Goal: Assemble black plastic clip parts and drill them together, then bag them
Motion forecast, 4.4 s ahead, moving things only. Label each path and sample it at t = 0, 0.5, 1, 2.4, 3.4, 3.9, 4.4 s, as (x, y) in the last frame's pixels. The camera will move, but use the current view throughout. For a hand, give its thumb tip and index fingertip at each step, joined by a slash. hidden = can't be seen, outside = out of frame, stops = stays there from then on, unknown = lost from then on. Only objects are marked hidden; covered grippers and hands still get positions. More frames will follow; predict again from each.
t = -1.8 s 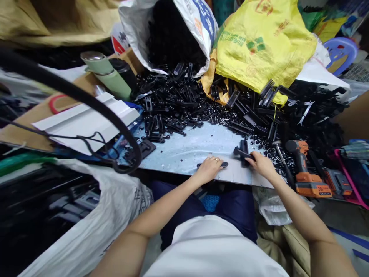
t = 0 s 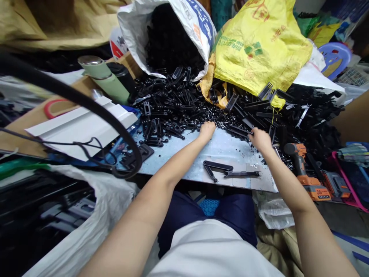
black hinged clip assembly: (217, 167) (217, 167) (217, 166) (233, 169) hidden hidden hidden
black toothed clip plate: hidden hidden hidden hidden (224, 156) (230, 162) (229, 165)
narrow black clip arm: hidden hidden hidden hidden (210, 152) (217, 161) (217, 160)
left hand: (209, 127)/(212, 127) (202, 154)/(199, 157) (205, 159)/(205, 160) (233, 179)/(231, 157) (213, 154)/(211, 148) (221, 163)/(220, 158) (220, 160)/(223, 153)
right hand: (251, 132)/(252, 131) (237, 157)/(236, 157) (233, 166)/(230, 167) (226, 147)/(225, 138) (222, 159)/(220, 152) (228, 153)/(223, 147) (227, 156)/(221, 150)

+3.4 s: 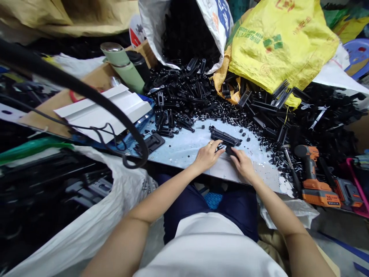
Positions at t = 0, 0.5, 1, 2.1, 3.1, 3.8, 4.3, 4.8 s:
black toothed clip plate: (232, 152) (237, 159) (236, 162) (236, 157) (226, 167) (223, 165) stops
narrow black clip arm: (219, 147) (225, 157) (225, 156) (229, 155) hidden hidden hidden hidden
long black slotted clip bar: hidden hidden hidden hidden hidden (254, 166) (242, 176) (242, 175)
left hand: (223, 149)/(221, 144) (229, 159)/(228, 154) (228, 156)/(232, 150) (230, 159)/(235, 148) (219, 164)/(227, 160) (231, 167)/(233, 163) (235, 183)/(232, 166) (236, 181)/(233, 169)
right hand: (230, 156)/(228, 149) (237, 150)/(232, 144) (237, 153)/(230, 146) (232, 162)/(234, 146) unknown

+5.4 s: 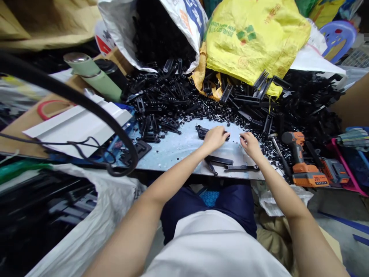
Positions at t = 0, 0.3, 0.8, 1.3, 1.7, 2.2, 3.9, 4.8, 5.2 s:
black toothed clip plate: (220, 161) (219, 160) (219, 160) (222, 161) (223, 163) (217, 161) (240, 180) hidden hidden
narrow black clip arm: (211, 168) (210, 166) (210, 166) (208, 158) (207, 162) hidden hidden hidden hidden
long black slotted clip bar: (241, 168) (241, 168) (241, 168) (237, 167) (238, 166) (241, 163) (247, 183) hidden hidden
left hand: (226, 135)/(224, 136) (206, 153)/(200, 159) (207, 153)/(202, 150) (231, 172)/(229, 160) (231, 171)/(228, 159) unknown
right hand: (239, 139)/(236, 136) (232, 159)/(229, 157) (232, 159)/(231, 160) (232, 167)/(228, 162) (236, 170)/(230, 161) (205, 165)/(200, 158) (229, 155)/(224, 144) unknown

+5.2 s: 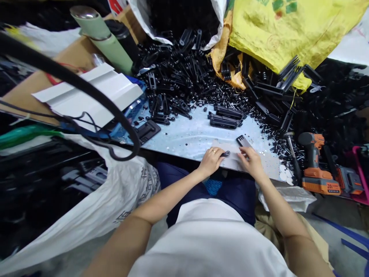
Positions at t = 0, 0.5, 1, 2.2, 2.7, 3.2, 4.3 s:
black toothed clip plate: (245, 145) (247, 148) (247, 148) (247, 148) (244, 144) (244, 144) (238, 148)
narrow black clip arm: (223, 154) (222, 155) (218, 155) (218, 155) (222, 153) (222, 149) (229, 147)
left hand: (223, 156)/(225, 153) (222, 155)/(224, 154) (214, 159)/(220, 155) (211, 157)/(219, 153) (217, 157)/(224, 152) (220, 151)/(223, 147) (231, 147)/(237, 136)
right hand: (238, 152)/(237, 148) (227, 156)/(225, 155) (224, 153)/(225, 156) (224, 151)/(226, 154) (239, 149)/(242, 148) (241, 145)/(241, 138) (234, 154)/(237, 135)

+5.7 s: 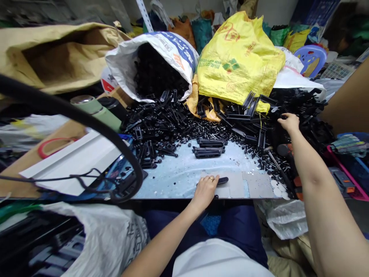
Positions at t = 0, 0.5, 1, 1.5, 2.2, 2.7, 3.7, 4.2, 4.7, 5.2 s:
black toothed clip plate: (218, 182) (214, 184) (213, 184) (209, 183) (217, 178) (217, 176) (225, 179) (228, 183) (239, 240) hidden
long black slotted clip bar: (281, 117) (224, 177) (238, 189) (229, 185) (241, 184) (241, 184) (242, 183) (237, 187) (248, 244) hidden
left hand: (211, 184)/(219, 177) (208, 163)/(210, 164) (229, 194)/(224, 179) (223, 191)/(220, 181) (189, 144)/(191, 144) (201, 168)/(201, 173) (224, 188)/(223, 174) (225, 184)/(217, 182) (225, 250)/(236, 216) (208, 146)/(206, 140)
right hand: (279, 119)/(280, 115) (235, 189)/(231, 180) (237, 193)/(241, 189) (233, 188)/(237, 184) (242, 158)/(241, 158) (235, 162)/(237, 164) (232, 186)/(228, 176) (235, 191)/(244, 185) (232, 204)/(217, 194) (227, 124)/(230, 122)

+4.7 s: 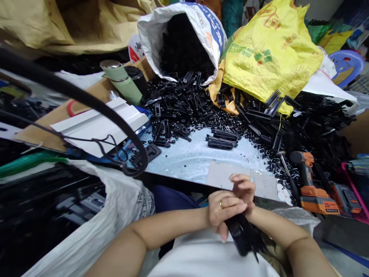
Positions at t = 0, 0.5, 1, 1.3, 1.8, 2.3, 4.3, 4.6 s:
black toothed clip plate: hidden (243, 114) (248, 169) (241, 169) (234, 175) (238, 172) (230, 172) (223, 169)
narrow black clip arm: hidden hidden hidden (214, 158) (222, 170) (225, 166) (221, 184) hidden
long black slotted clip bar: hidden hidden hidden hidden hidden hidden (308, 130) (245, 183)
left hand: (232, 237)/(242, 209) (223, 137)/(221, 131) (208, 119)/(209, 119) (215, 160)/(216, 161) (227, 171)/(229, 163) (225, 171)/(230, 162) (224, 172)/(229, 168) (227, 173)/(229, 168)
right hand: (244, 198)/(229, 185) (246, 120)/(249, 118) (257, 180)/(253, 174) (238, 176)/(239, 166) (235, 166)/(228, 158) (235, 169)/(230, 155) (299, 122)/(303, 128) (247, 185)/(250, 180)

